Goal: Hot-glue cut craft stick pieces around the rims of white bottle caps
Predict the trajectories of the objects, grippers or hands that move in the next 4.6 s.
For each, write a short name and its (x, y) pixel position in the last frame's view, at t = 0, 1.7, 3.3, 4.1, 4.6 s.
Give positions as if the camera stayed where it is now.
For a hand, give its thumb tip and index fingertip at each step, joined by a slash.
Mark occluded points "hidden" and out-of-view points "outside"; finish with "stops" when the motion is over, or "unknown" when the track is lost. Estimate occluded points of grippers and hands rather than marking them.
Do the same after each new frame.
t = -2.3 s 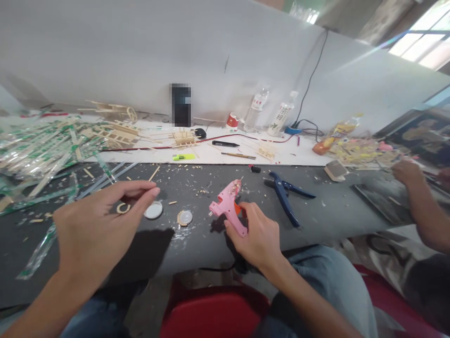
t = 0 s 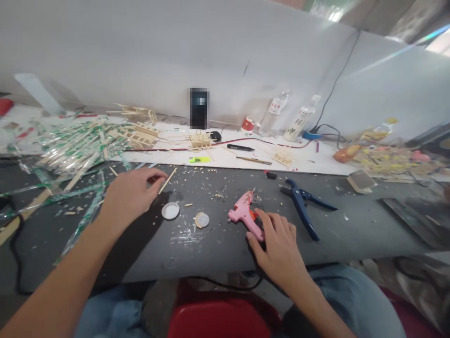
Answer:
short wooden craft stick: hidden hidden (197, 130) (200, 128) (211, 168)
left hand: (166, 181)/(162, 179) (221, 166)/(225, 161) (196, 123)/(194, 123) (198, 115)/(195, 114) (171, 171)/(168, 171)
right hand: (253, 232)/(255, 213) (307, 218)/(311, 201) stops

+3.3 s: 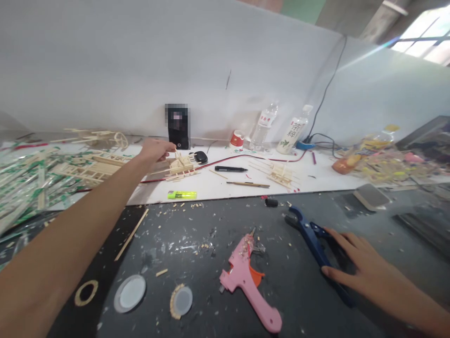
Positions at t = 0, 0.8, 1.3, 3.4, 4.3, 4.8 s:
small wooden stick cart model: (182, 166) (182, 166) (182, 166) (182, 166) (182, 164) (167, 157)
short wooden craft stick: (176, 153) (177, 152) (190, 214) stops
left hand: (176, 144)/(174, 143) (176, 136)/(173, 134) (138, 216)/(135, 216) (175, 160)/(176, 151) (176, 166)/(175, 158) (161, 163)/(155, 154)

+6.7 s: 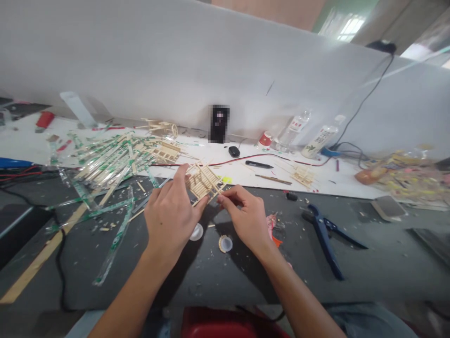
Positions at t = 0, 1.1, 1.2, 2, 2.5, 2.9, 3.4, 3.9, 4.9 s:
blue cutting pliers: (325, 232) (325, 232) (325, 232) (334, 227) (341, 224) (290, 224) (247, 234) (234, 227) (252, 204)
thin wooden craft stick: hidden hidden hidden hidden hidden (247, 193) (232, 208) (217, 210) (177, 192)
left hand: (203, 192)/(185, 165) (205, 194)/(203, 181) (202, 194)/(202, 182) (209, 193)/(206, 184) (219, 194)/(221, 185) (240, 202)/(245, 200) (218, 215)/(225, 219) (219, 211)/(222, 200) (183, 176)/(191, 174)
right hand: (219, 196)/(219, 203) (237, 195)/(236, 196) (269, 205)/(268, 207) unknown

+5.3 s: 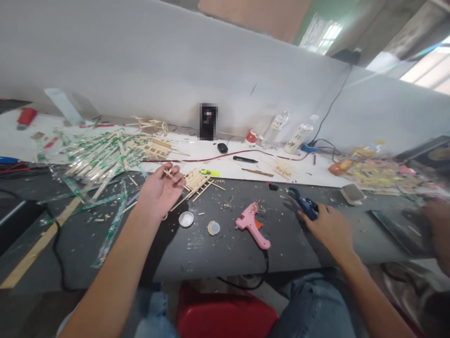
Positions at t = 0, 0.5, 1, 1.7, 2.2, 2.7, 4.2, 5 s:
blue cutting pliers: (305, 205) (297, 207) (297, 207) (297, 207) (297, 207) (297, 207) (250, 229) (246, 235)
small wooden stick cart model: (197, 183) (197, 183) (191, 185) (206, 155) stops
thin wooden craft stick: (169, 175) (175, 185) (167, 184) (165, 180) hidden hidden (244, 218) hidden
left hand: (168, 156)/(175, 156) (159, 159)/(166, 157) (145, 155)/(153, 153) (139, 153)/(146, 150) (136, 159)/(141, 158) (152, 157)/(157, 156) (247, 222)/(235, 217) (224, 226)/(240, 224)
right hand: (302, 210)/(314, 208) (296, 206)/(304, 197) (203, 188)/(186, 178) (178, 169)/(183, 172) (193, 169)/(198, 169) (207, 160)/(210, 156) (246, 241)/(242, 233) (259, 242)/(254, 238)

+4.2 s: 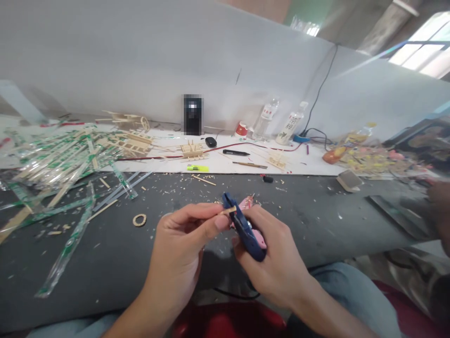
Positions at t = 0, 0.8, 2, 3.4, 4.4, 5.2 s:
blue cutting pliers: (243, 226) (240, 234) (204, 190) (209, 188) (222, 182) (218, 200)
thin wooden craft stick: (229, 210) hidden hidden hidden (197, 178) (194, 191)
left hand: (234, 215)/(217, 209) (208, 225)/(229, 220) (190, 187)/(191, 182) unknown
right hand: (237, 240)/(232, 231) (255, 241)/(248, 236) (215, 201)/(221, 194) (217, 197)/(222, 188) (211, 198)/(218, 201) (208, 218)/(225, 228)

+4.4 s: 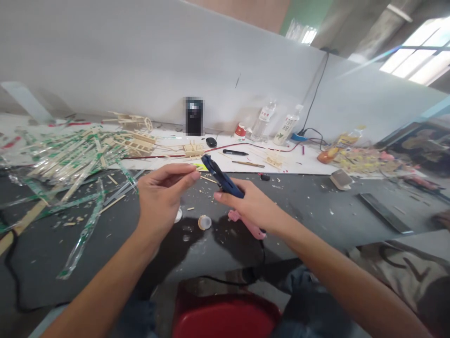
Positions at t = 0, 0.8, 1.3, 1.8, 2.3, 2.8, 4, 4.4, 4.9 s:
blue cutting pliers: (222, 178) (218, 195) (228, 211) (217, 194) (210, 185) (217, 181) (230, 165) (223, 194) (221, 197)
thin wooden craft stick: (202, 174) (200, 184) hidden hidden hidden hidden (214, 177) (207, 186) (205, 184)
left hand: (197, 173)/(193, 169) (201, 187)/(197, 176) (200, 207)/(211, 205) (199, 193)/(202, 188) (197, 187)/(198, 180) (194, 191)/(195, 184) (210, 167)/(209, 170) (207, 185)/(200, 184) (204, 184)/(193, 186)
right hand: (213, 191)/(219, 195) (211, 210)/(226, 218) (230, 218)/(238, 217) (224, 201)/(232, 200) (219, 192)/(223, 184) (222, 184)/(226, 176) (227, 179)/(232, 185) (211, 212)/(209, 212) (216, 210)/(227, 216)

